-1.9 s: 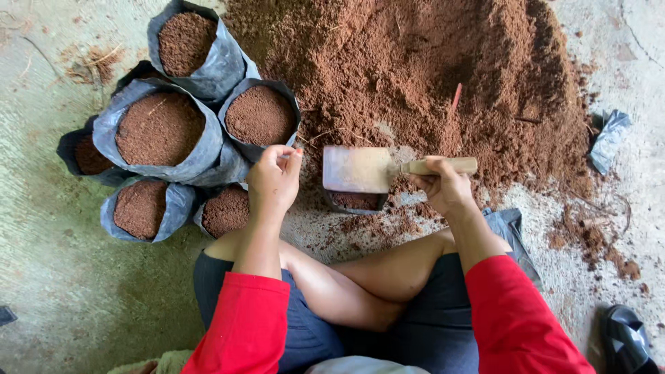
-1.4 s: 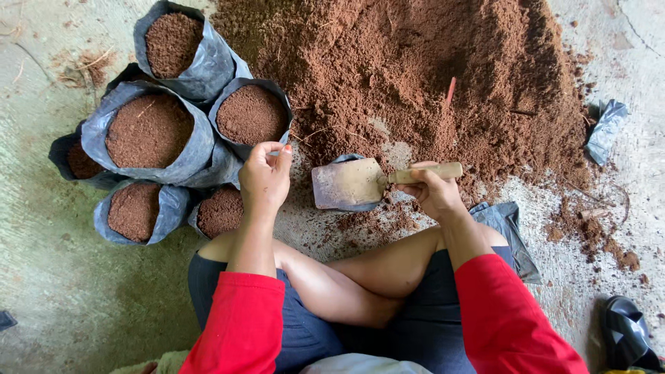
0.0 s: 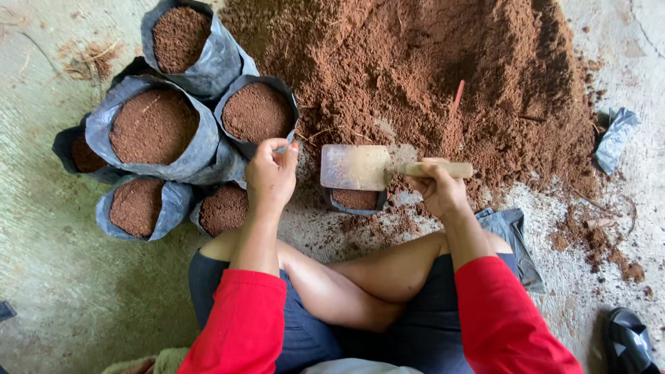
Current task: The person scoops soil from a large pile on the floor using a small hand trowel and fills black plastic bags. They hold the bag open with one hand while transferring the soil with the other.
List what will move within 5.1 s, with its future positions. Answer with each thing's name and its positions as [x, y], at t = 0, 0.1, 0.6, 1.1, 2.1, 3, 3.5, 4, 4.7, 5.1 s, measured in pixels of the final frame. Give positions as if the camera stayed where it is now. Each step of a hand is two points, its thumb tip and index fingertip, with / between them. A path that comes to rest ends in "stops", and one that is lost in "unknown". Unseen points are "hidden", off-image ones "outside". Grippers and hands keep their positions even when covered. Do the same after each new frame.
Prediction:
hand trowel with wooden handle: [387, 168] [386, 171] [381, 186] [433, 144] [390, 179] [455, 142] [519, 174] [494, 177] [465, 150] [474, 158]
left hand: [294, 145]/[287, 146] [293, 146]/[287, 146] [292, 148]/[287, 148] [305, 152]/[301, 156] [328, 189]/[318, 193] [333, 165]/[332, 166] [372, 207]/[366, 219] [373, 198]/[367, 206] [336, 153]/[332, 156] [331, 164]/[325, 167]
right hand: [425, 167]/[427, 163] [423, 170]/[426, 164] [415, 179]/[415, 173] [475, 155]/[481, 148] [383, 186]/[395, 184] [474, 133]/[478, 136] [548, 165]/[557, 170] [529, 170]/[536, 185] [495, 143]/[499, 159] [518, 152]/[523, 167]

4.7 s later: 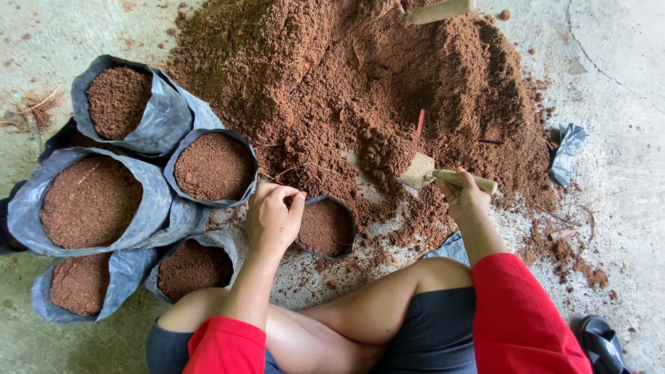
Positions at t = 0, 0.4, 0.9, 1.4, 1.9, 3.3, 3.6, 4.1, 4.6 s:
hand trowel with wooden handle: [430, 172] [439, 183] [404, 215] [369, 226] [387, 217] [356, 217] [347, 210] [351, 217] [353, 226]
small black plastic planting bag: [324, 226] [324, 226] [321, 232] [319, 233] [320, 236] [311, 258] stops
left hand: [300, 194]/[296, 197] [295, 206]/[289, 207] [295, 228]/[287, 229] [292, 226]/[289, 230] [292, 224]/[290, 229] [239, 196]/[253, 210] [234, 196]/[245, 205] [219, 191]/[235, 193] [223, 193]/[238, 196]
right hand: [458, 165]/[463, 179] [479, 177]/[485, 190] [444, 203]/[448, 204] [383, 217]/[389, 214] [396, 217]/[405, 206] [391, 203]/[394, 201] [380, 193]/[384, 193] [383, 203]/[388, 200] [385, 210]/[387, 207]

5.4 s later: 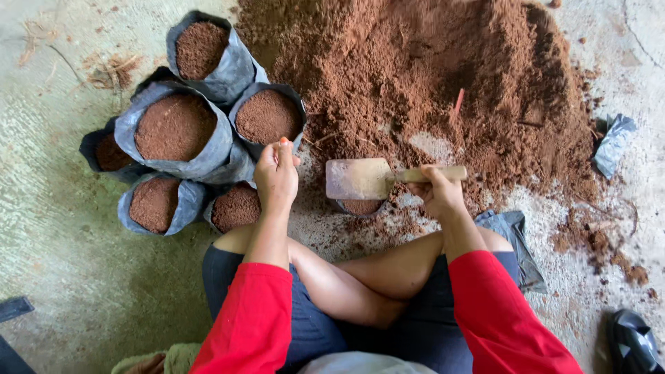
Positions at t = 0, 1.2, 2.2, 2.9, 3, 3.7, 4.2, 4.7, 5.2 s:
hand trowel with wooden handle: [388, 178] [443, 170] stops
small black plastic planting bag: [359, 197] [368, 196] [349, 190] [291, 187] [291, 185] [298, 187] [292, 184] [296, 182] [297, 180]
left hand: [282, 139]/[290, 147] [347, 192]/[331, 204] [322, 185]/[320, 192] [255, 181]/[259, 189] [264, 178]/[255, 185] [271, 170]/[273, 178] [295, 194]/[301, 203] [293, 198]/[299, 206] [285, 201]/[290, 202]
right hand: [423, 168]/[425, 168] [452, 170]/[442, 178] [381, 182]/[386, 182] [328, 178]/[332, 176] [329, 177]/[332, 175] [313, 157]/[314, 153] [332, 201]/[332, 192] [325, 202]/[322, 201] [324, 191]/[327, 189]

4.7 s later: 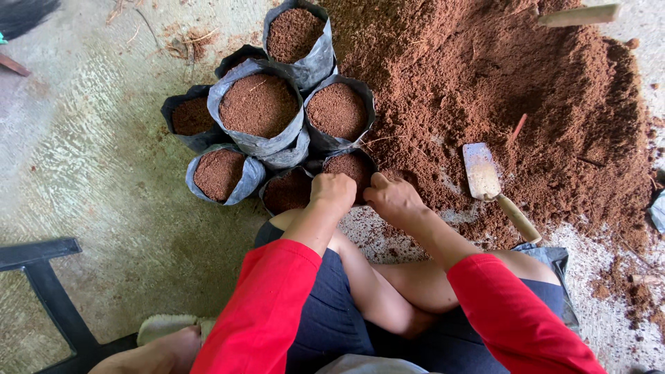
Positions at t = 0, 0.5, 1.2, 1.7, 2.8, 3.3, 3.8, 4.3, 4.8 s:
hand trowel with wooden handle: [492, 193] [492, 193] [490, 192] [465, 150] [455, 204] [451, 194] [455, 194] [397, 188] [416, 194]
left hand: [339, 191]/[342, 199] [332, 192]/[335, 195] [351, 194]/[345, 193] [314, 175]/[311, 182] [313, 167]/[312, 178] [312, 172]/[309, 179] [327, 172]/[313, 174] [317, 180]/[315, 181] [317, 180]/[315, 181]
right hand: [371, 200]/[366, 199] [372, 190]/[374, 189] [498, 212]/[497, 205] [475, 170]/[476, 158] [468, 222]/[466, 210] [466, 218]/[468, 202] [487, 224]/[489, 200] [421, 209]/[412, 196] [444, 224]/[441, 202]

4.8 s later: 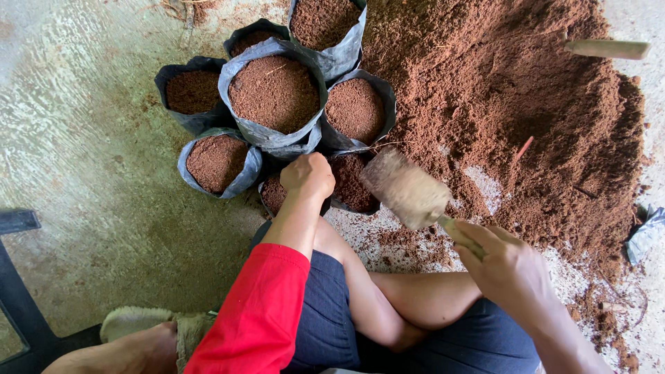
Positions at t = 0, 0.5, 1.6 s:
hand trowel with wooden handle: [432, 211] [398, 213] [386, 214]
left hand: [323, 178]/[319, 179] [322, 173]/[314, 176] [318, 147]/[307, 163]
right hand: [457, 246]/[456, 222] [421, 238]/[416, 219] [417, 239]/[412, 222]

